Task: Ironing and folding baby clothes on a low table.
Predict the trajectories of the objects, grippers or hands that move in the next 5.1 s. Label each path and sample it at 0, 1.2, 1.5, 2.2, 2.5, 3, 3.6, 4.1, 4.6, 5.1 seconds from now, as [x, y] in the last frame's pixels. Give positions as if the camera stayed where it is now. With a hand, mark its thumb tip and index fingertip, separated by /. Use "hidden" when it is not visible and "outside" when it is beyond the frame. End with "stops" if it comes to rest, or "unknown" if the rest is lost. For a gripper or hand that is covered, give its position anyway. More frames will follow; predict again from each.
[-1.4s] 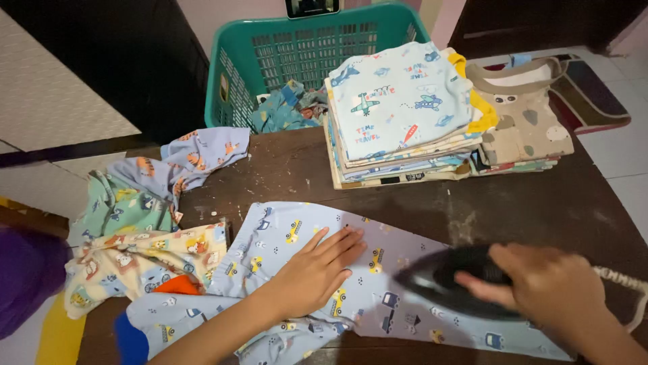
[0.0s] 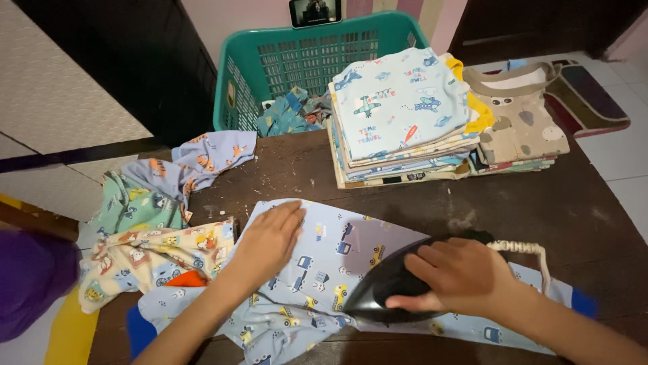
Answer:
black clothes iron: [420, 281] [346, 260] [357, 238] [391, 254] [340, 237] [361, 246] [359, 263] [323, 250] [371, 285] [318, 267]
light blue truck-print baby pants: [339, 274] [317, 285] [314, 280] [312, 279] [310, 282] [311, 281] [308, 284] [305, 287] [304, 279] [305, 288]
left hand: [300, 232]/[302, 211] [268, 204]/[262, 205] [263, 202]/[255, 200] [257, 200]/[256, 205] [259, 200]/[254, 205] [258, 201]/[253, 205] [258, 201]/[252, 204] [263, 208]/[253, 203] stops
right hand: [392, 302]/[429, 272] [311, 264]/[342, 237] [325, 224]/[362, 215] [372, 240]/[409, 223] [308, 220]/[344, 207] [333, 232]/[369, 221] [329, 257]/[362, 239] [292, 243]/[327, 225] [351, 297]/[375, 266] [280, 266]/[317, 247]

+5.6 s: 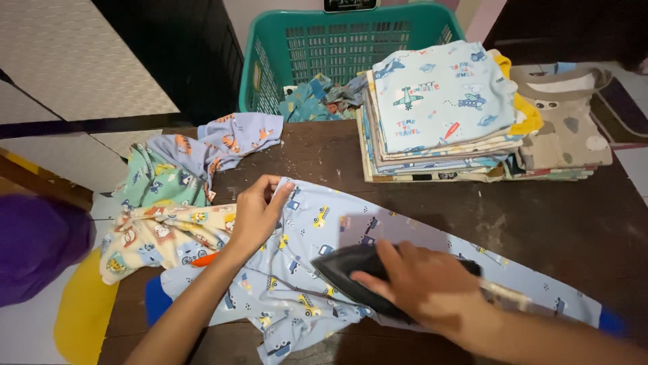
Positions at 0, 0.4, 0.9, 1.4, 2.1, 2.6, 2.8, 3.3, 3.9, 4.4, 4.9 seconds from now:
black clothes iron: [390, 281] [415, 288] [352, 247] [409, 266] [355, 237] [411, 254] [433, 261] [374, 224] [394, 232] [418, 250] [357, 233]
right hand: [357, 283]/[384, 253] [390, 290]/[413, 258] [315, 242]/[351, 221] [379, 265]/[411, 237] [323, 224]/[362, 216] [384, 236]/[427, 233] [408, 241]/[451, 241] [341, 202]/[380, 197] [362, 212]/[400, 206] [394, 232]/[433, 220] [322, 220]/[361, 212]

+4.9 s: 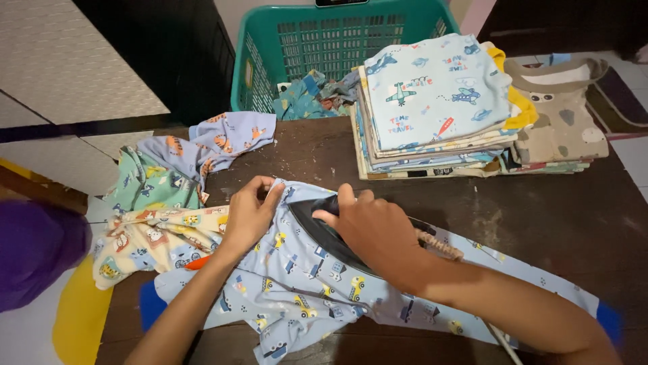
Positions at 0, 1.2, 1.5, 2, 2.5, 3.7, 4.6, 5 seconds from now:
black clothes iron: [351, 231] [342, 244] [353, 255] [401, 284] [344, 254] [423, 234] [512, 290] [517, 256]
light blue truck-print baby pants: [340, 272] [338, 277] [340, 277] [341, 270] [340, 276] [343, 270] [351, 265] [352, 263]
right hand: [315, 218]/[355, 210] [303, 238]/[338, 219] [320, 255]/[353, 235] [373, 290]/[402, 263] [308, 255]/[342, 229] [394, 214]/[436, 211] [484, 283]/[539, 276] [497, 238]/[549, 234]

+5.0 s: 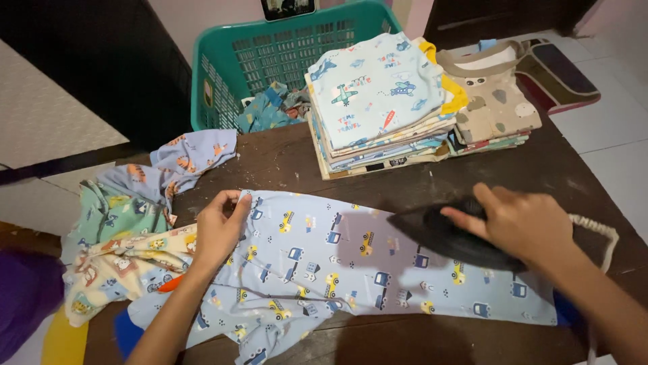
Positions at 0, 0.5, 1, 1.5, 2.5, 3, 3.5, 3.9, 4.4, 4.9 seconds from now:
black clothes iron: [469, 233] [494, 197] [491, 194] [507, 196] stops
light blue truck-print baby pants: [324, 264] [321, 264] [321, 264] [315, 261] [346, 238] [363, 232] [360, 253] [357, 249] [321, 208] [322, 222]
left hand: [247, 198]/[245, 200] [250, 199]/[246, 202] [257, 208]/[249, 199] [246, 199]/[247, 188] [254, 212]/[249, 174] [269, 215]/[238, 182] [254, 222]/[244, 184] [252, 235]/[263, 198] [227, 246]/[222, 178] [323, 262]/[315, 246]
right hand: [451, 220]/[495, 209] [477, 172]/[511, 166] [476, 175]/[504, 156] [330, 296]/[318, 267] [403, 288]/[411, 261] [445, 235]/[434, 220] [455, 242]/[471, 231] [459, 244]/[470, 237] [414, 138]/[417, 116] [443, 270]/[462, 236]

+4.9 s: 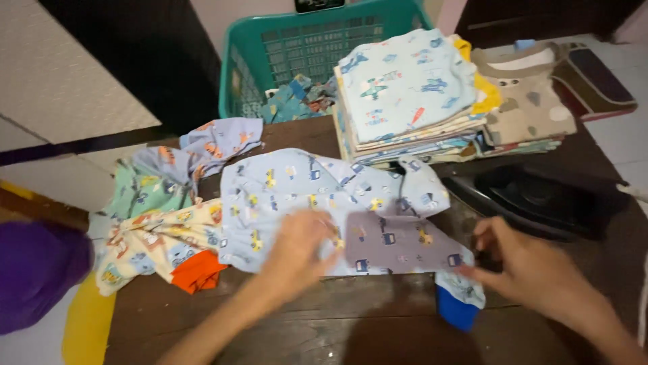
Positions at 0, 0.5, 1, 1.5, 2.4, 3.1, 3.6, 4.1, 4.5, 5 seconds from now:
black clothes iron: [529, 202] [529, 202] [529, 202] [529, 202] [529, 202] [529, 202] [529, 202] [541, 199] [526, 258] [513, 275]
light blue truck-print baby pants: [339, 215] [349, 226] [356, 251] [364, 248] [374, 267] [389, 254] stops
left hand: [339, 255]/[332, 238] [397, 293]/[392, 285] [406, 342]/[407, 329] [412, 322]/[415, 310] [421, 219]/[401, 195] [398, 231]/[403, 186] [369, 288]/[377, 214] [368, 286]/[375, 214] stops
right hand: [459, 270]/[481, 238] [518, 271]/[515, 242] [556, 354]/[540, 298] [583, 332]/[576, 319] [476, 311]/[466, 270] [489, 311]/[486, 248] [510, 263]/[515, 222] [511, 176]/[556, 176] [527, 241]/[591, 251] [493, 259]/[555, 270]

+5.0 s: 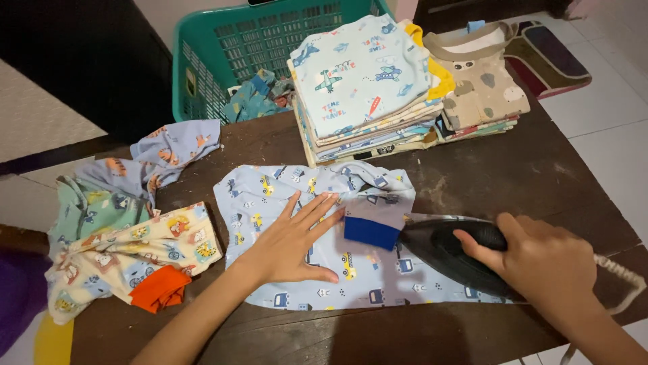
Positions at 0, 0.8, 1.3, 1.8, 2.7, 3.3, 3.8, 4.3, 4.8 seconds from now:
black clothes iron: [481, 255] [451, 264] [475, 262] [428, 252] [444, 264] [332, 249] [384, 266] [327, 250] [345, 265]
light blue truck-print baby pants: [354, 246] [353, 243] [342, 236] stops
left hand: [337, 285]/[340, 213] [388, 212]/[409, 170] [346, 268]/[344, 219] [292, 245]/[307, 215] [260, 236]/[268, 215] [254, 239]/[261, 218] [249, 229]/[258, 216] [237, 226]/[242, 206] [251, 223]/[251, 213]
right hand: [458, 243]/[516, 248] [425, 256]/[469, 245] [460, 255]/[504, 244] [408, 243]/[450, 230] [432, 243]/[479, 244] [307, 243]/[340, 221] [373, 285]/[393, 250] [301, 252]/[331, 226] [329, 271]/[349, 238]

